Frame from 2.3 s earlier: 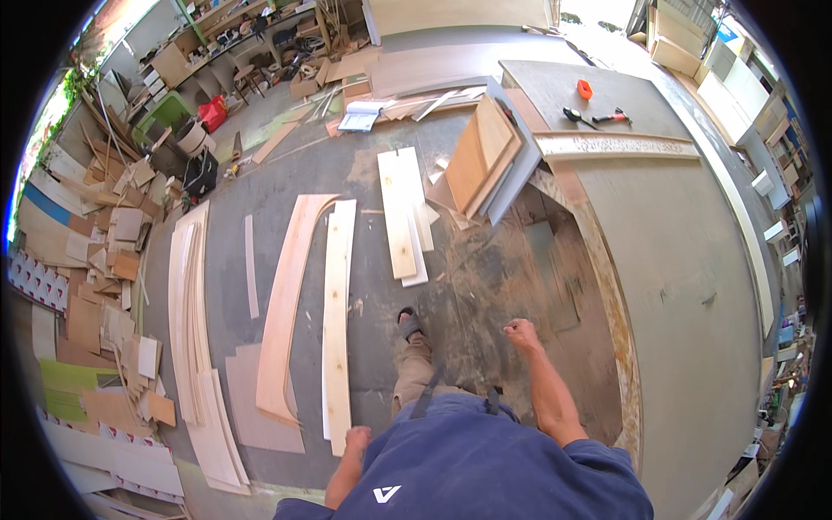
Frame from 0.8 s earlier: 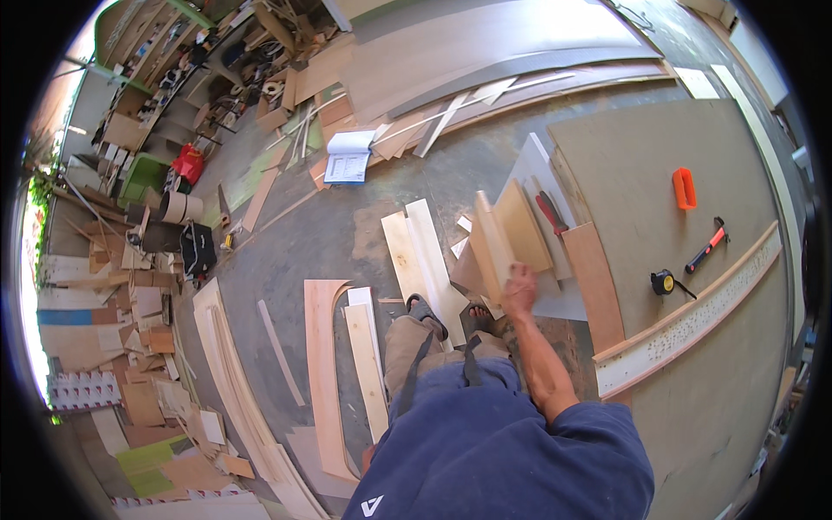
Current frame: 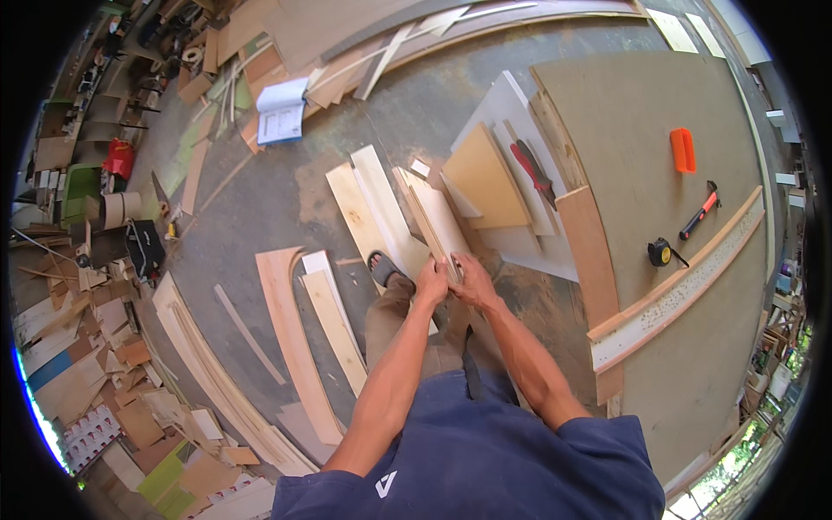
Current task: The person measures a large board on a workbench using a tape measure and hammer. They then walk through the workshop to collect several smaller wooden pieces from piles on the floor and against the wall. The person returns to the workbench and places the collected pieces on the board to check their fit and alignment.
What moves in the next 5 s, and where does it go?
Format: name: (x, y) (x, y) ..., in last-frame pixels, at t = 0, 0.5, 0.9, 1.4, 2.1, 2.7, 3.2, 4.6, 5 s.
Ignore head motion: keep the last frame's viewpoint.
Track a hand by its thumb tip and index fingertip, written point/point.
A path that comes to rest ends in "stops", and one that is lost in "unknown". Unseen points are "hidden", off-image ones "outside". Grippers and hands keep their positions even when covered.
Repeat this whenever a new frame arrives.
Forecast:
two-tone rectangular plywood board: (426, 227) (434, 230) (431, 225) (422, 226) (435, 216) (461, 224) (396, 340) (367, 500) (352, 502)
tan plywood board: (441, 221) (455, 231) (482, 219) (499, 208) (487, 186) (487, 186) hidden hidden hidden
left hand: (442, 256)/(436, 259) (450, 253)/(443, 250) (449, 258)/(441, 260) (442, 271)/(432, 265) (384, 329)/(374, 322) (446, 440)/(450, 434) (482, 473)/(481, 468) (480, 498)/(480, 495) outside
right hand: (443, 282)/(454, 254) (475, 287)/(477, 274) (514, 237)/(515, 232) (536, 216)/(552, 203) (434, 226)/(441, 220) (473, 262)/(479, 251) (415, 389)/(406, 377) outside/(364, 519) outside/(346, 519)

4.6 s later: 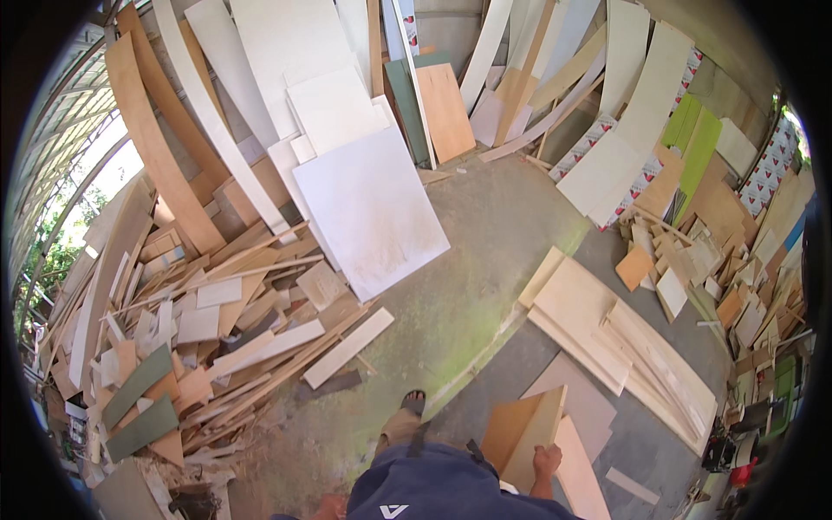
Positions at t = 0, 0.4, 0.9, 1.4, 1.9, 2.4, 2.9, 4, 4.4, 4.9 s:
two-tone rectangular plywood board: (525, 435) (536, 361) (539, 249) (541, 192) (529, 153) (518, 134) (519, 129) (517, 123) (520, 127) (528, 164)
large orange plywood panel: (445, 112) (445, 112) (445, 112) (445, 112) (445, 112) (445, 112) (438, 98) (469, 85) stops
left hand: (346, 494)/(347, 491) (367, 279)/(369, 280) (401, 293)/(395, 291) (431, 166)/(432, 170) (446, 92)/(445, 94) (427, 76)/(420, 75) (423, 76)/(421, 75) (435, 91)/(428, 88) (429, 95)/(422, 91) (430, 95)/(421, 94)
right hand: (537, 448)/(542, 446) (547, 370)/(557, 372) (552, 255)/(558, 258) (546, 196)/(551, 199) (532, 157)/(537, 161) (526, 137)/(530, 139) (521, 129)/(526, 133) (523, 122)/(528, 125) (523, 124)/(528, 130) (521, 168)/(527, 171)

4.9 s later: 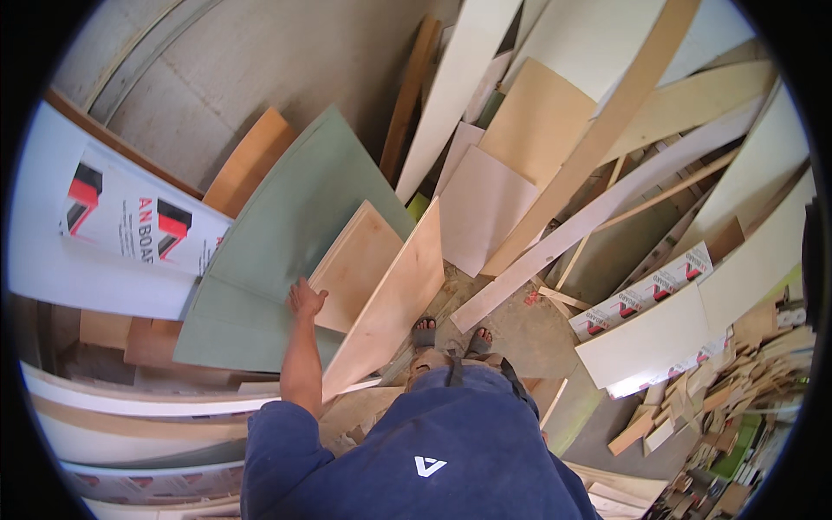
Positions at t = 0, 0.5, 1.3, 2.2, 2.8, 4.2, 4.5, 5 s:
two-tone rectangular plywood board: (543, 400) (541, 396) (533, 389) (523, 372) (514, 386) (508, 402) (512, 428) (495, 463)
stack of pale plywood boards: (354, 264) (345, 260) (412, 292) (417, 296) (392, 302) (413, 176) (557, 120) (725, 270)
left hand: (326, 295)/(303, 280) (312, 295)/(292, 280) (397, 328)/(386, 318) (402, 328)/(397, 324) (389, 323)/(384, 319) (381, 182)/(379, 165) (526, 44)/(523, 32) unknown
right hand: (527, 430)/(535, 435) (532, 426)/(537, 431) (526, 418)/(532, 420) (515, 398)/(520, 403) (504, 419)/(506, 423) (507, 420)/(511, 421) (517, 451)/(521, 451) (484, 477)/(482, 482)

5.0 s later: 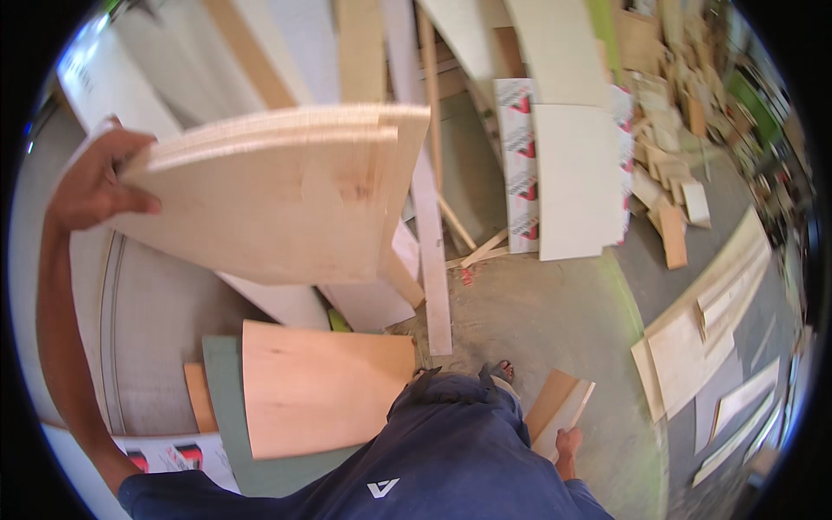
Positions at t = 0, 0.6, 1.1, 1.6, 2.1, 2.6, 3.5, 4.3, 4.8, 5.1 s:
two-tone rectangular plywood board: (558, 412) (531, 473) (521, 478) (577, 486) (635, 518) outside outside hidden hidden hidden
stack of pale plywood boards: (279, 195) (641, 313) (690, 370) (727, 418) (740, 479) hidden hidden hidden hidden hidden
left hand: (143, 211)/(145, 151) (588, 287)/(594, 268) (683, 331)/(688, 316) (727, 392)/(733, 382) (749, 456)/(754, 450) unknown
right hand: (561, 431)/(568, 434) (509, 486)/(507, 490) (503, 482)/(495, 488) (560, 486)/(549, 491) outside outside outside unknown

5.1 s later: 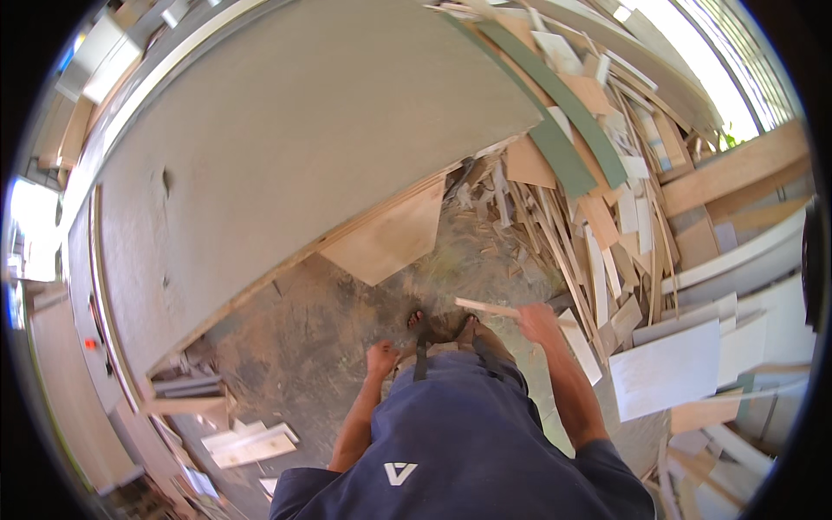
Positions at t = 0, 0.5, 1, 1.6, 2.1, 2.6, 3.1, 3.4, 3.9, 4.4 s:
two-tone rectangular plywood board: (504, 312) (412, 259) (391, 247) (397, 242) (397, 242) (386, 255) (377, 297) (312, 383) (192, 373) (176, 343)
left hand: (397, 351)/(389, 343) (372, 474)/(372, 470) (421, 447)/(416, 443) (369, 394)/(369, 392) (412, 397)/(411, 395) (475, 429)/(475, 428) (473, 429)/(473, 428) (410, 451)/(413, 451) (225, 451)/(219, 430) (179, 406)/(179, 395)
right hand: (520, 322)/(521, 314) (425, 258)/(422, 256) (406, 238)/(401, 228) (503, 153)/(485, 157) (461, 191)/(458, 194) (417, 249)/(401, 230) (393, 298)/(397, 289) (331, 353)/(340, 339) (306, 284)/(304, 273) (245, 282)/(252, 281)

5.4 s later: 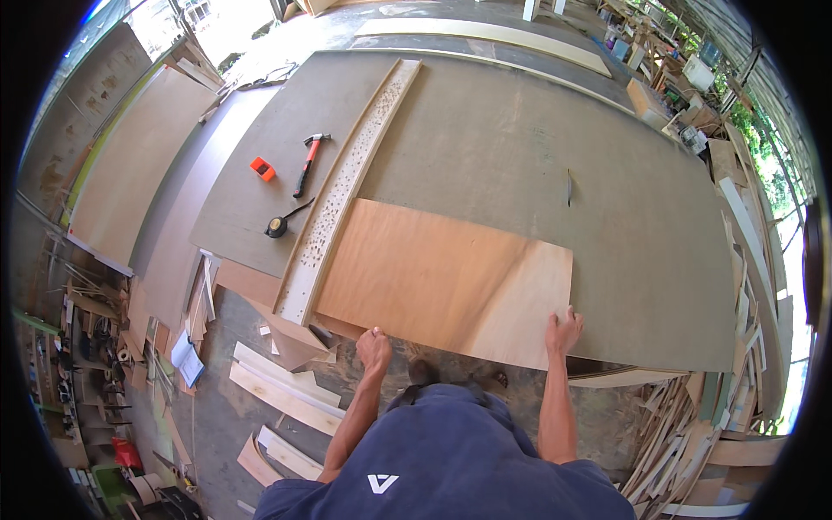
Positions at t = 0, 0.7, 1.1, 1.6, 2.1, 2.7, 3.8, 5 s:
two-tone rectangular plywood board: (445, 282) (440, 257) (452, 239) (456, 221) hidden hidden (473, 181) (480, 169)
left hand: (376, 327)/(379, 337) (402, 267)/(387, 241) (407, 248)/(392, 222) (411, 232)/(397, 207) unknown
right hand: (554, 316)/(572, 307) (458, 330)/(480, 300) (462, 308)/(482, 281) (467, 290)/(486, 263) unknown

